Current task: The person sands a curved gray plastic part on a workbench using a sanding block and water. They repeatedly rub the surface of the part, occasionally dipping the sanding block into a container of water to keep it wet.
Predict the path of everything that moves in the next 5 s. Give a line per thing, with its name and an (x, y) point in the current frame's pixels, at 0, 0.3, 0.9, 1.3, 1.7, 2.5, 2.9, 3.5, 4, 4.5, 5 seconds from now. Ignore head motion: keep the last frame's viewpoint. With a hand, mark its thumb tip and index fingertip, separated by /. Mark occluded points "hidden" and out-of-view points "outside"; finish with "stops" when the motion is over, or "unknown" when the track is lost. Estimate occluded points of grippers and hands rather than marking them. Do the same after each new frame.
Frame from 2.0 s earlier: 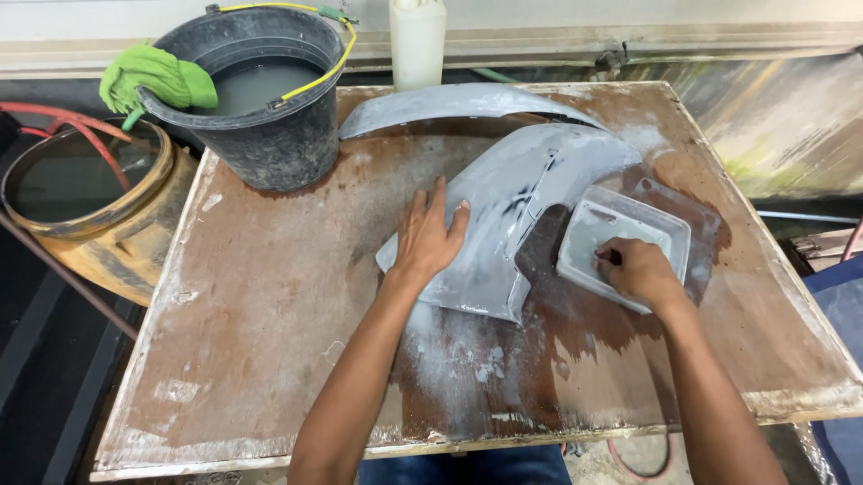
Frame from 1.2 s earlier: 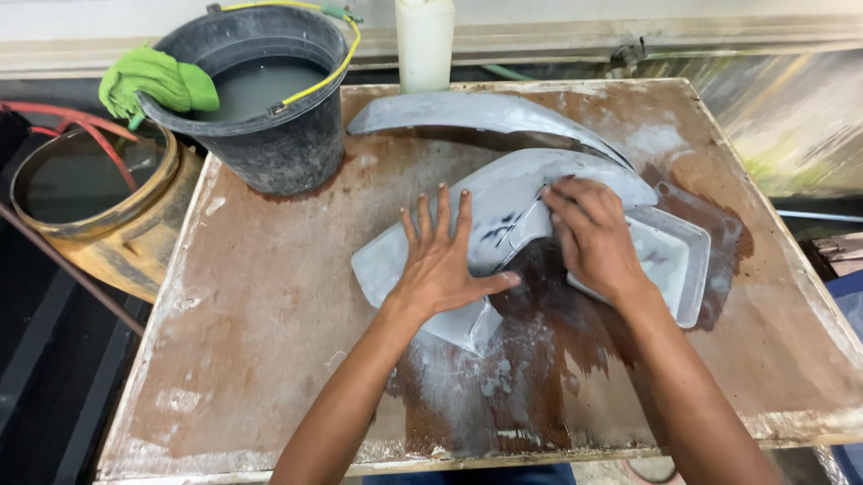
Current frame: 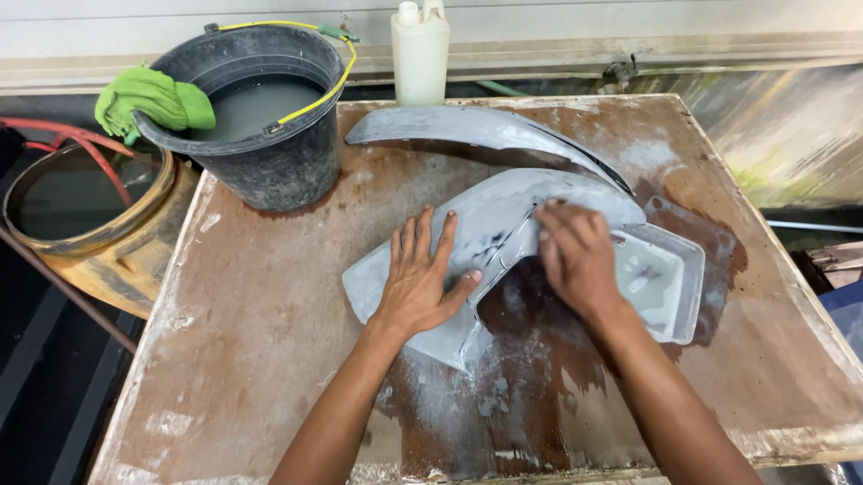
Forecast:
small dark sanding block: (547, 207) (534, 222) (486, 285) (483, 292) (485, 281) (484, 286) (489, 285) (533, 230) (500, 269) (497, 267) (521, 233)
left hand: (475, 278)/(450, 215) (456, 262)/(451, 215) stops
right hand: (545, 232)/(536, 208) (531, 249)/(524, 237) (487, 307)/(475, 291) (491, 309)/(474, 296) (492, 301)/(476, 284) (484, 309)/(475, 291) (498, 298)/(485, 286) (532, 249)/(521, 231) (500, 290)/(490, 283) (502, 288)/(487, 276) (519, 259)/(508, 241)

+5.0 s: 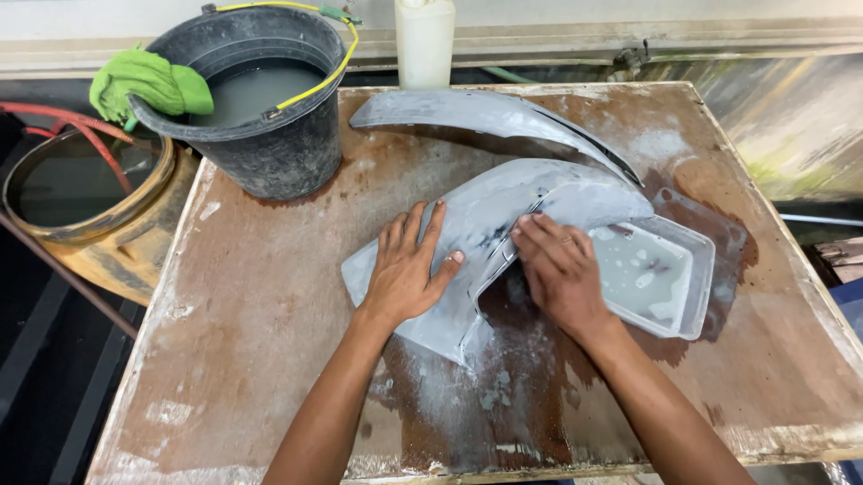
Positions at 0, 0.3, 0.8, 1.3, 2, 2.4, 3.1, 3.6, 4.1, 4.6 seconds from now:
small dark sanding block: (525, 224) (526, 225) (539, 206) hidden hidden hidden hidden (561, 196) (522, 238) (517, 242)
left hand: (457, 257)/(439, 205) (457, 258)/(439, 206) (454, 257)/(440, 208) (445, 251)/(441, 207) (447, 249)/(440, 205) (448, 252)/(440, 208) (449, 252)/(441, 207) (461, 266)/(441, 206) (479, 292)/(437, 213) (481, 300)/(449, 205)
right hand: (522, 251)/(510, 232) (524, 252)/(512, 233) (532, 235)/(519, 211) (481, 286)/(484, 231) (524, 239)/(523, 193) (518, 261)/(517, 212) (493, 289)/(491, 245) (560, 223)/(551, 195) (514, 262)/(508, 254) (515, 264)/(511, 258)

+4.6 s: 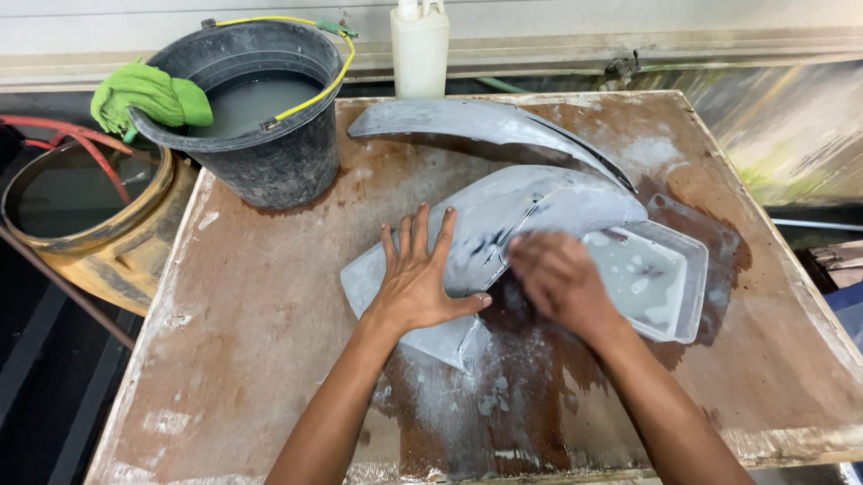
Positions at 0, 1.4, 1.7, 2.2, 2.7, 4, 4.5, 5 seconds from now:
small dark sanding block: (516, 245) (501, 260) (537, 213) (509, 240) (541, 203) (569, 189) (543, 217) (498, 258)
left hand: (482, 303)/(449, 209) (464, 248)/(444, 194) (467, 248)/(446, 196) (467, 253)/(444, 203) stops
right hand: (515, 267)/(511, 261) (507, 285)/(490, 271) (528, 244)/(522, 221) (505, 266)/(496, 248) (536, 225)/(524, 214) (565, 207)/(557, 189) (537, 233)/(531, 220) (493, 283)/(484, 264)

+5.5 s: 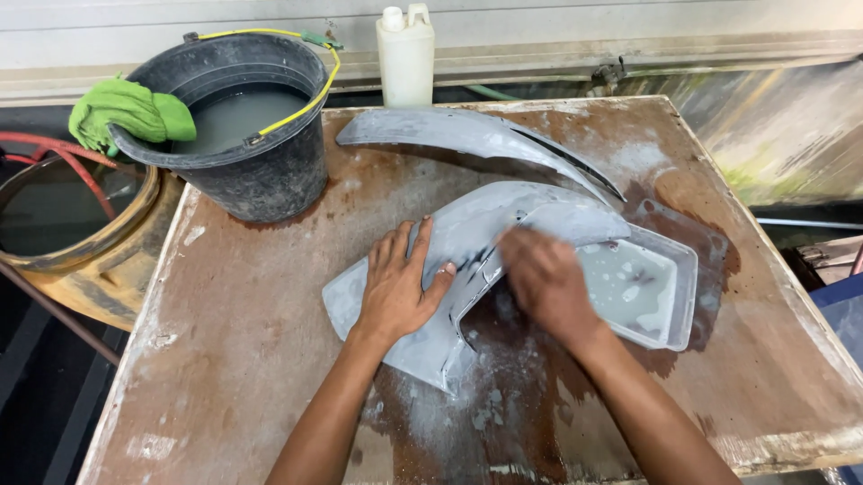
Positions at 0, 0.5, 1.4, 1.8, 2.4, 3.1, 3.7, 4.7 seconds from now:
small dark sanding block: (510, 238) (521, 217) hidden hidden hidden (481, 279) (520, 230) (507, 246)
right hand: (507, 256)/(497, 243) (517, 240)/(505, 218) (463, 320)/(462, 261) (464, 310)/(468, 250) (493, 277)/(493, 238) (479, 310)/(467, 286) (511, 254)/(504, 231) (506, 267)/(501, 262)

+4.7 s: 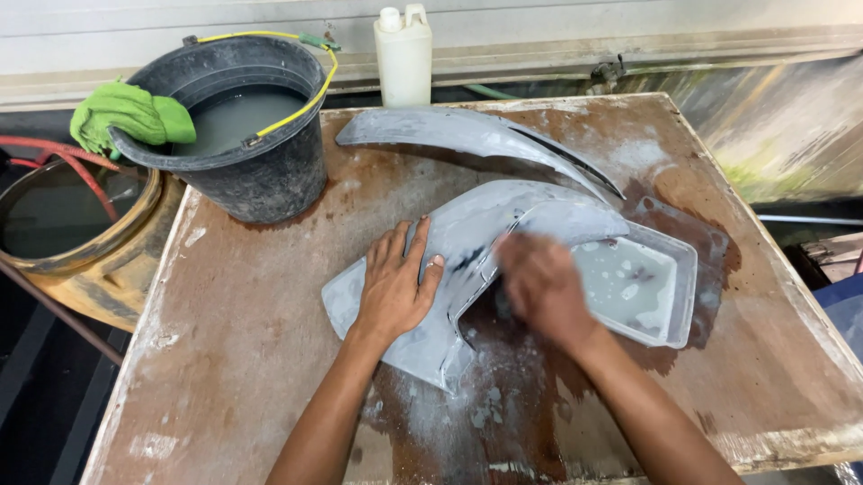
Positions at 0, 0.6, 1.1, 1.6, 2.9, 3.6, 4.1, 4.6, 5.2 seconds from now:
curved gray plastic fairing: (464, 256) (464, 258) (466, 257) (467, 257) (468, 256) (474, 266) (491, 255) (497, 260) (496, 267)
small dark sanding block: (507, 244) (523, 229) (489, 270) (500, 258) (514, 231) (500, 246) (544, 214) (546, 216) (499, 246)
left hand: (436, 261)/(424, 220) (438, 262)/(425, 220) (438, 262)/(425, 218) (439, 263)/(425, 220) (446, 265)/(427, 220) (476, 293)/(434, 221) (496, 292)/(439, 206) (474, 264)/(447, 218) (485, 294)/(442, 227)
right hand: (506, 265)/(501, 261) (514, 255)/(512, 249) (492, 296)/(474, 280) (503, 281)/(491, 270) (513, 250)/(505, 242) (502, 277)/(485, 255) (543, 241)/(530, 215) (546, 239)/(533, 220) (496, 270)/(487, 259)

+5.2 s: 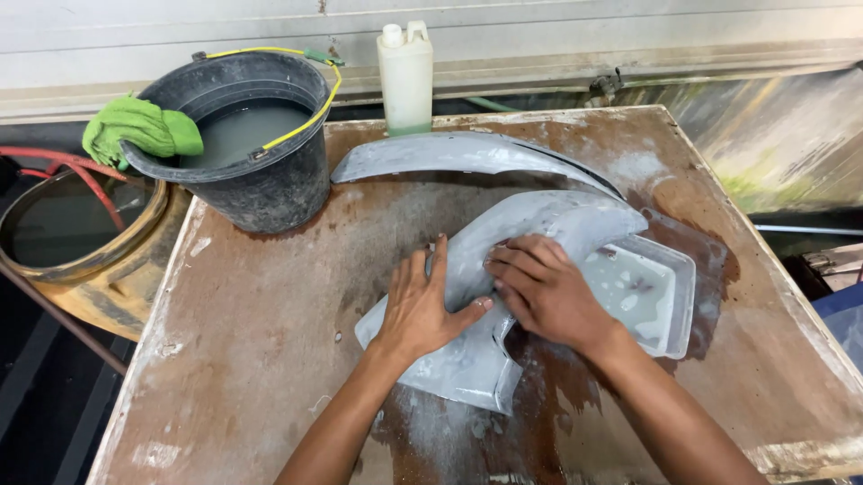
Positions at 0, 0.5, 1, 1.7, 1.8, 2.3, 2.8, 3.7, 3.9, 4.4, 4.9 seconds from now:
small dark sanding block: (498, 256) (522, 237) (593, 262) (588, 215) (561, 205) hidden hidden hidden hidden hidden (534, 216)
left hand: (484, 303)/(442, 237) (476, 300)/(441, 240) (470, 295)/(439, 238) (503, 314)/(453, 232) (506, 323)/(451, 232) (466, 281)/(450, 233) (457, 278)/(453, 235) (464, 303)/(444, 242) (463, 301)/(444, 243) (457, 296)/(442, 244) (468, 308)/(443, 244)
right hand: (494, 280)/(486, 269) (518, 255)/(512, 255) (589, 280)/(581, 267) (587, 226)/(579, 215) (556, 217)/(550, 210) (519, 252)/(521, 213) (473, 312)/(470, 267) (502, 286)/(493, 244) (493, 286)/(498, 234) (479, 290)/(472, 263) (530, 226)/(523, 217)

